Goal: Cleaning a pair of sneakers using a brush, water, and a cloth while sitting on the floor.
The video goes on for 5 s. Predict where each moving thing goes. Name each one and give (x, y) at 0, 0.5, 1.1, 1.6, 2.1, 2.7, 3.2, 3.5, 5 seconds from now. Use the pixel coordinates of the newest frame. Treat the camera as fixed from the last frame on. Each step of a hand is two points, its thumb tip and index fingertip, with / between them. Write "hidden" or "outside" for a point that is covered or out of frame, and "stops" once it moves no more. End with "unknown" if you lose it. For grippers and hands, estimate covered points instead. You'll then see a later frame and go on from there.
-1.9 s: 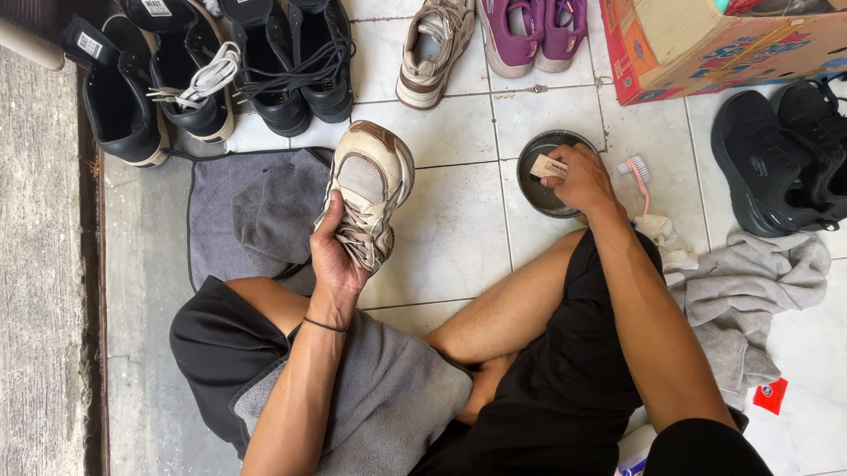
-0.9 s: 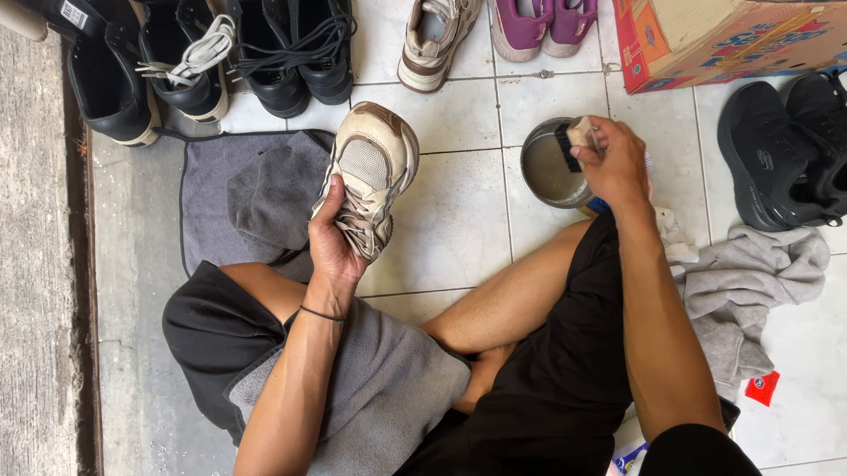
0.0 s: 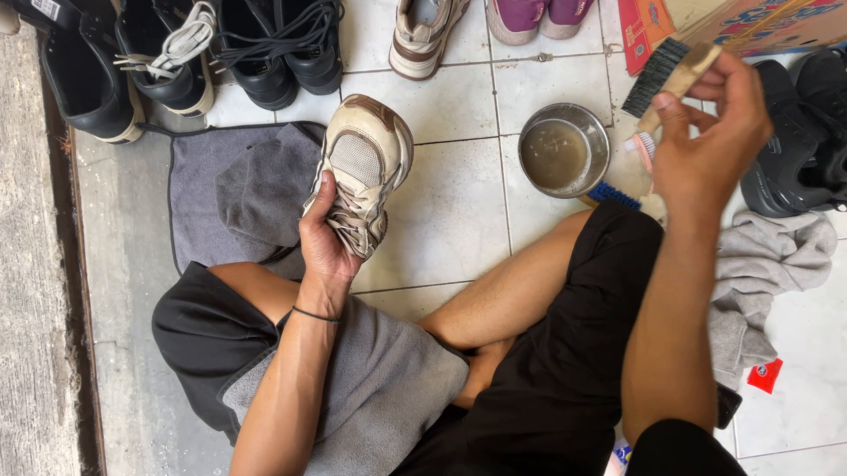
wooden brush with black bristles: (670, 81) (621, 103) (584, 132) (630, 100) (583, 134) (579, 138) (614, 105) (619, 111) (604, 117)
right hand: (656, 103)/(692, 59) (606, 116)/(641, 95) (579, 138)/(608, 120) (614, 118)/(646, 88) (580, 141)/(605, 122) (577, 138)/(602, 116) (598, 124)/(628, 99) (603, 136)/(636, 110) (594, 137)/(620, 109)

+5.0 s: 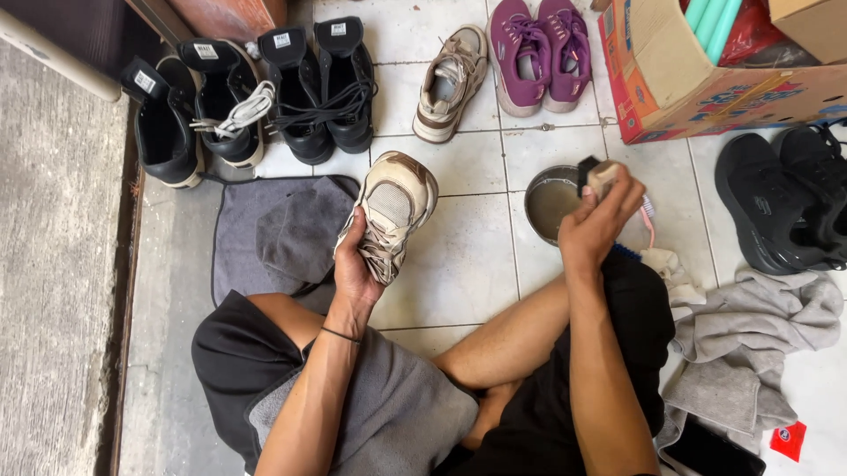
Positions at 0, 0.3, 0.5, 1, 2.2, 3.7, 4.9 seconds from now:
cream and brown sneaker: (392, 212) (392, 214) (396, 211) (397, 219) (406, 224) (425, 266) (401, 283)
wooden brush with black bristles: (597, 177) (593, 180) (594, 180) (642, 183) (533, 175) (471, 230) hidden
left hand: (357, 205)/(375, 205) (359, 205)/(378, 205) (364, 208)/(383, 206) (364, 213)/(383, 206) (374, 214)/(397, 211) (425, 247)/(434, 261) (394, 264)/(396, 274)
right hand: (589, 194)/(610, 170) (583, 196)/(602, 175) (588, 193)/(609, 175) (610, 193)/(644, 173) (536, 185)/(556, 153) (465, 260)/(454, 238) (446, 260)/(437, 251)

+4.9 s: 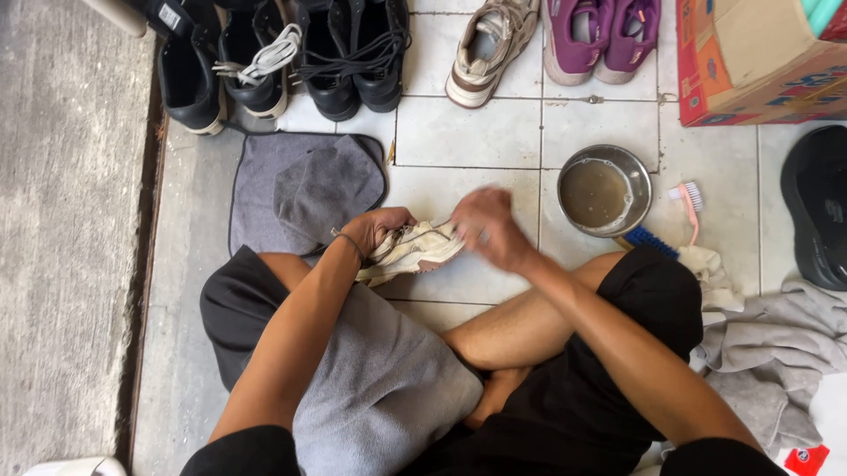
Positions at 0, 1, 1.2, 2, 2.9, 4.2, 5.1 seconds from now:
right hand: (464, 231)/(456, 221) (469, 212)/(470, 213) (468, 215)/(470, 214) (474, 206)/(471, 203) (473, 204)/(468, 199) (478, 191)/(467, 188) (467, 206)/(460, 199)

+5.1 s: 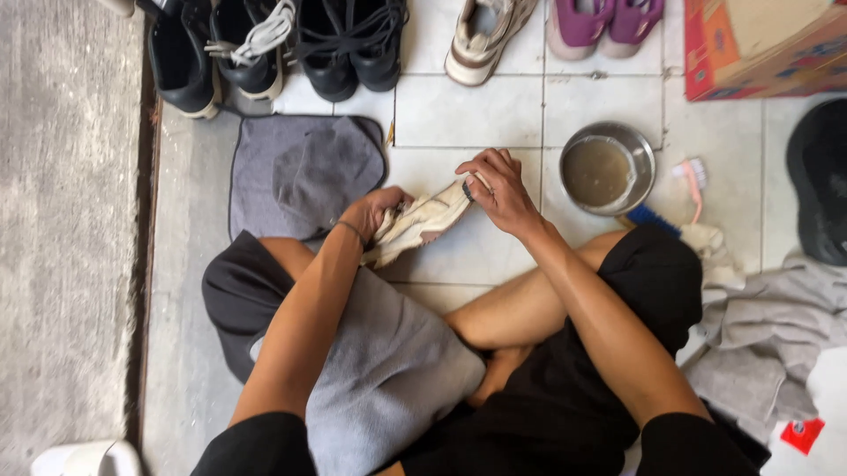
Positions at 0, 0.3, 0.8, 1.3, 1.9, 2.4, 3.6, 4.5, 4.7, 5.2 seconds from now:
cream and brown sneaker: (420, 223) (424, 207) (423, 223) (420, 215) (417, 236) (423, 228) (416, 230) stops
right hand: (467, 188)/(459, 181) (462, 195)/(453, 181) (472, 181)/(460, 172) (458, 201)/(447, 185) (457, 202)/(454, 193) (466, 185)/(457, 177) (449, 206)/(445, 199) (440, 220)/(429, 206) (445, 212)/(449, 210) (432, 223)/(432, 220)

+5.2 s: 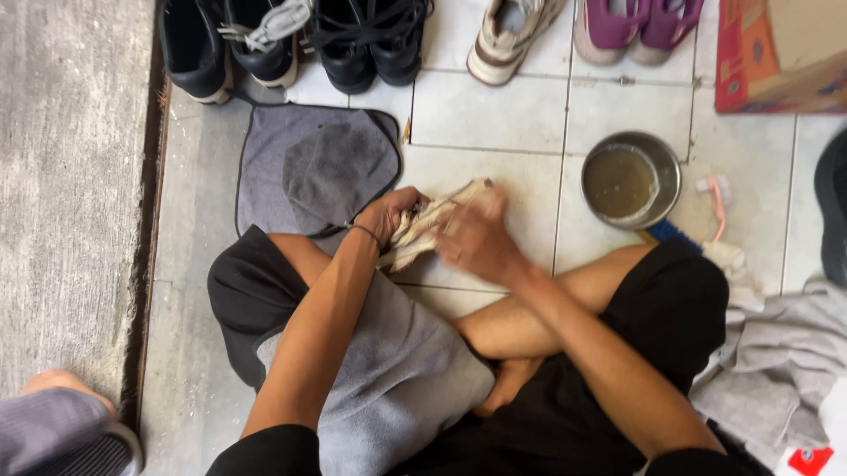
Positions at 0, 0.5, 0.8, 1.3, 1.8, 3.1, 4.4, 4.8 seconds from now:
cream and brown sneaker: (427, 227) (426, 224) (427, 230) (428, 221) (439, 214) (245, 134) (316, 164) (293, 192)
gray and pink cloth: (337, 163) (337, 163) (337, 163) (337, 163) (337, 163) (337, 163) (389, 139) (371, 120)
left hand: (425, 208)/(423, 210) (427, 201)/(424, 208) (423, 205)/(424, 212) (425, 198)/(425, 207) (426, 206)/(427, 216) (220, 134)/(243, 110) (310, 172)/(295, 139) (349, 170)/(349, 154)
right hand: (449, 224)/(449, 220) (448, 233)/(442, 221) (454, 211)/(465, 192) (463, 201)/(447, 180) (486, 180)/(486, 170) (381, 170)/(397, 142) (357, 196)/(347, 133) (312, 176)/(299, 133)

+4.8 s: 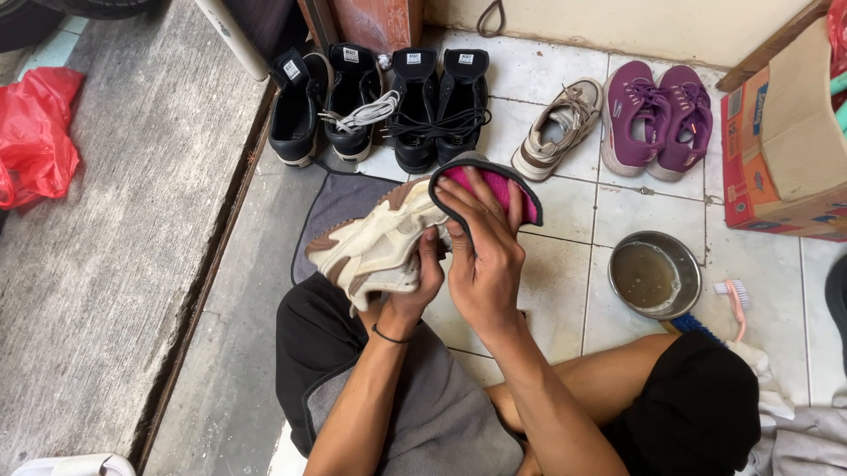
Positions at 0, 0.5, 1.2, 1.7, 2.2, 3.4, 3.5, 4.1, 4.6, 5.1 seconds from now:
cream and brown sneaker: (384, 241) (392, 258) (430, 253) (433, 246) (446, 230) (436, 214) (431, 212) (378, 202) (228, 248) (340, 283)
gray and pink cloth: (486, 192) (485, 208) (528, 200) (539, 230) (635, 253) (516, 240) (487, 246) (429, 247) (409, 202) hidden
left hand: (433, 229)/(434, 218) (453, 246)/(454, 242) (469, 255)/(469, 255) (467, 245)/(466, 247) (439, 236)/(434, 212) (399, 202)/(426, 196) (405, 202)/(429, 196) (370, 203)/(385, 187) (319, 218)/(337, 199) (357, 242)/(379, 221)
right hand: (449, 223)/(436, 193) (436, 240)/(423, 219) (532, 228)/(515, 218) (593, 242)/(572, 224) (568, 242)/(578, 217) (528, 263)/(514, 249) (499, 245)/(474, 223) (433, 270)/(398, 247) (438, 172)/(417, 168) (440, 314)/(438, 223)

